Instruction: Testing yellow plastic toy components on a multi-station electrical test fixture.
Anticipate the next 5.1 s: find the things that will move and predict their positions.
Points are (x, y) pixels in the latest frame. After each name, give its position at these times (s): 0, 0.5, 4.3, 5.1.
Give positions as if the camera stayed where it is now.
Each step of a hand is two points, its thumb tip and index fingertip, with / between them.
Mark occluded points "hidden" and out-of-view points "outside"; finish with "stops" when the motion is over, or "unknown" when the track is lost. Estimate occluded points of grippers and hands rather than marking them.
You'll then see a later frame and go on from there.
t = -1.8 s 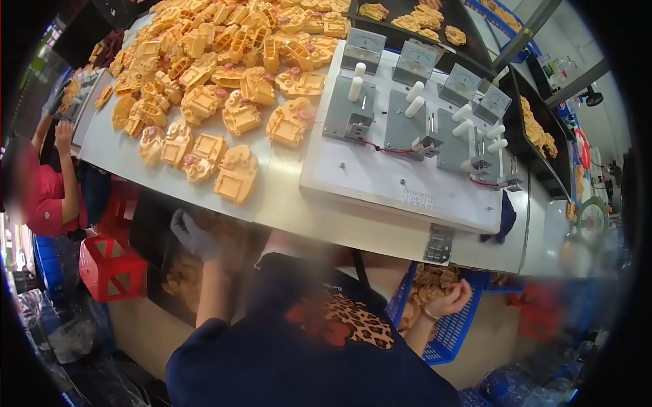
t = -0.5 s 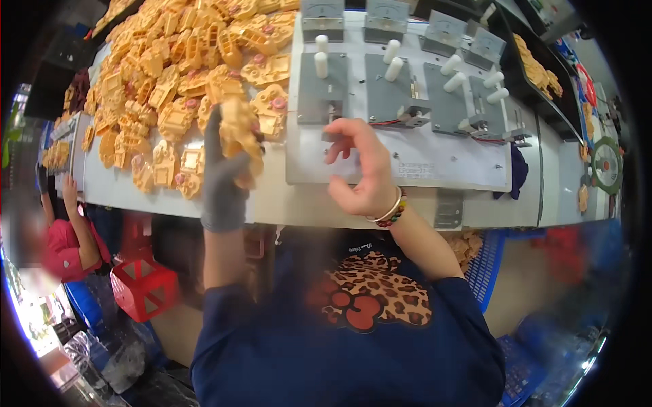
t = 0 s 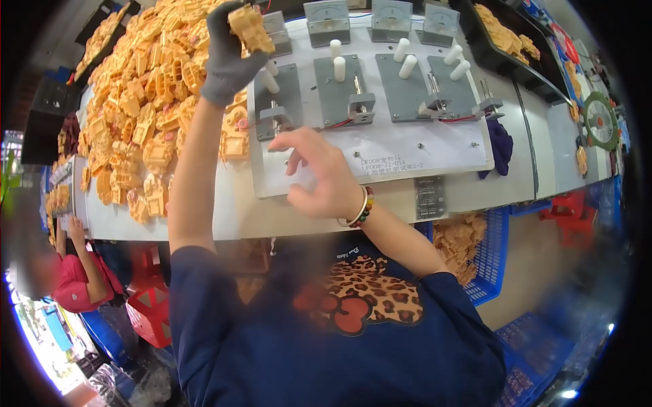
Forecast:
yellow plastic toy gearbox: (251, 30) (267, 86) (259, 78) (267, 79)
left hand: (264, 48)/(237, 4) (258, 77)/(271, 79) (251, 78)/(257, 64) (250, 78)/(261, 82)
right hand: (298, 185)/(276, 147) (296, 188)/(275, 148) (343, 218)/(336, 218) (493, 143)/(492, 128)

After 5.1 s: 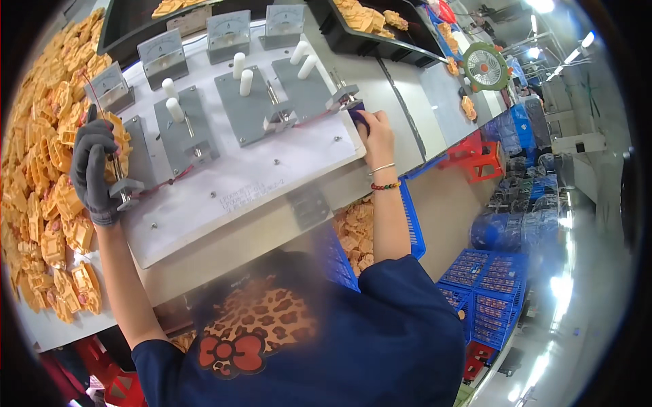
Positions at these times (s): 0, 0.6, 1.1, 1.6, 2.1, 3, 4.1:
yellow plastic toy gearbox: (87, 287) (87, 287) (87, 281) (125, 277) (121, 272) (185, 111) (173, 103)
left hand: (97, 149)/(110, 148) (118, 144)/(115, 139) (107, 286)/(84, 283) (127, 285)/(111, 271) (129, 275)/(108, 271) (181, 131)/(205, 107) (194, 124)/(169, 113)
right hand: (364, 125)/(360, 111) (362, 124)/(365, 116) (407, 143)/(415, 131) (221, 164)/(222, 117) (207, 189)/(209, 139) (226, 206)/(204, 180) (227, 210)/(205, 181)

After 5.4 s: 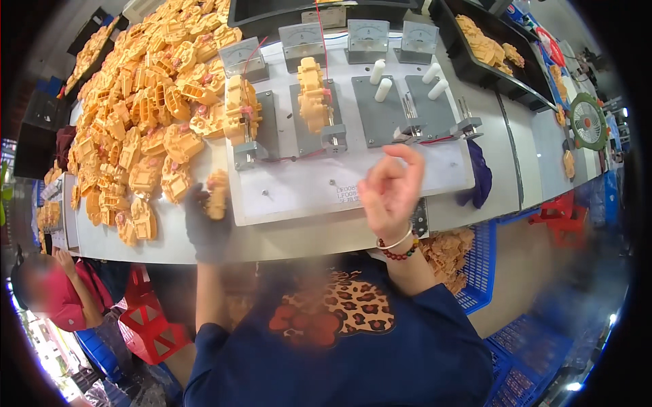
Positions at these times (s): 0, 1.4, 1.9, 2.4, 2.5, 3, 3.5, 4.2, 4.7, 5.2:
yellow plastic toy gearbox: (216, 193) (386, 61) (386, 89) stops
yellow plastic toy gearbox: (175, 181) (175, 181) (175, 181) (175, 181) (178, 184) (159, 197) (197, 206) (433, 45) (440, 98) (442, 89)
left hand: (225, 201)/(201, 188) (383, 66)/(408, 50) (341, 80)/(396, 38) (198, 196)/(175, 179) (209, 202)/(182, 195) (144, 207)/(165, 189) (197, 232)/(202, 171) (413, 40)/(433, 26) (419, 89)/(447, 88) (359, 182)/(387, 160)
right hand: (361, 184)/(385, 148) (397, 180)/(403, 149) (408, 170)/(451, 130) (409, 168)/(446, 130) (409, 168)/(440, 131) (414, 166)/(434, 136) (415, 166)/(431, 134) (447, 150)/(466, 133) (452, 161)/(464, 146) (454, 145)/(482, 137)

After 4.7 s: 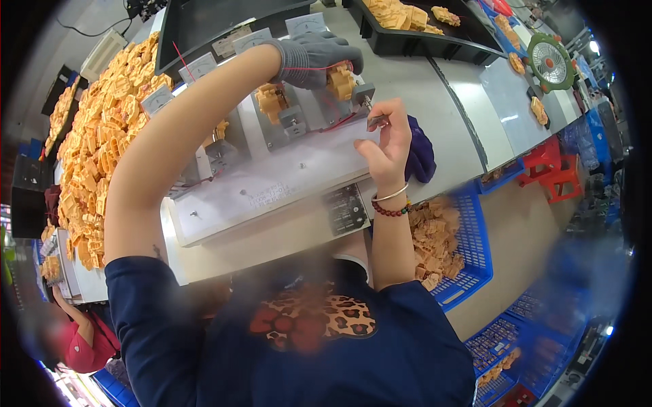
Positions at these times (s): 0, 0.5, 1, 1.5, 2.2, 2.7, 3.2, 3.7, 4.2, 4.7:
yellow plastic toy gearbox: (341, 80) (332, 70) stops
left hand: (321, 80)/(353, 68) (228, 186)/(237, 159) (201, 210)/(196, 208) (200, 213)/(196, 213) (203, 214)/(199, 210) (201, 214)/(197, 209) (202, 216)/(195, 207) (196, 210)/(192, 204) stops
right hand: (365, 139)/(372, 120) (367, 122)/(397, 104) (375, 110)/(385, 109) (351, 213)/(356, 216) (358, 259)/(370, 257) (371, 275)/(374, 271) (252, 193)/(258, 182) (301, 167)/(313, 160) (329, 165)/(341, 159) (386, 141)/(393, 136)

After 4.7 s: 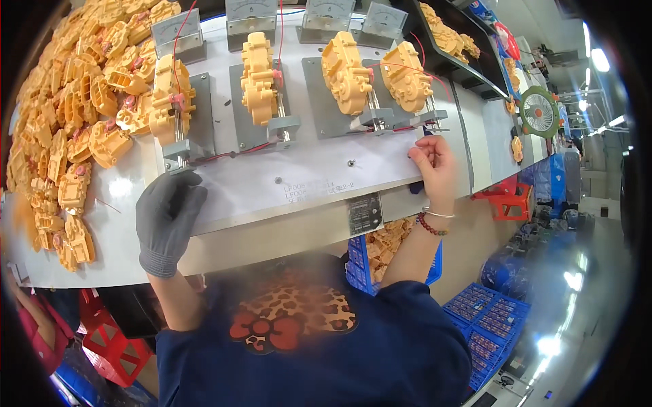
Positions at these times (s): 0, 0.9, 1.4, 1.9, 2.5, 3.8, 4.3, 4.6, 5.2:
left hand: (198, 193)/(193, 182) (206, 189)/(195, 179) (223, 183)/(212, 177) (221, 182)/(206, 179) (213, 183)/(201, 179) (211, 183)/(200, 179) (209, 184)/(200, 179) (211, 184)/(201, 179) (206, 183)/(197, 180)
right hand: (412, 151)/(418, 149) (431, 155)/(432, 152) (442, 171)/(440, 157) (330, 178)/(329, 176) (319, 172)/(323, 175) (317, 157)/(323, 162) (324, 151)/(328, 161) (324, 164)/(328, 167) (399, 151)/(344, 152)

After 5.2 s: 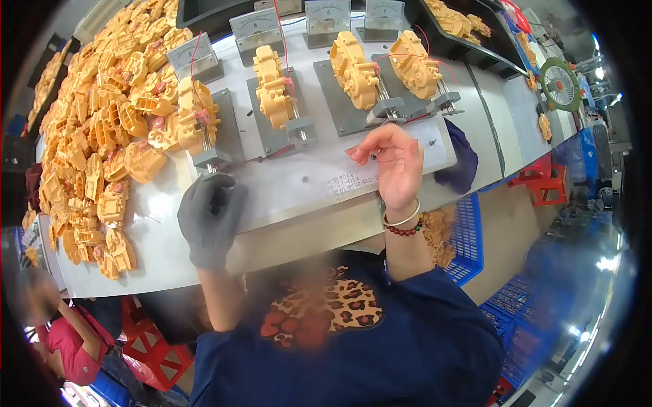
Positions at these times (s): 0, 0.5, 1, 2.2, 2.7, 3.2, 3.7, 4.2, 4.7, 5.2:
right hand: (415, 138)/(364, 146) (409, 138)/(367, 150) (409, 139)/(371, 152) (452, 225)/(360, 190) (443, 241)/(332, 227) (444, 240)/(329, 224) (445, 226)/(334, 214) (444, 223)/(343, 201) (449, 227)/(348, 205) (432, 200)/(345, 163)

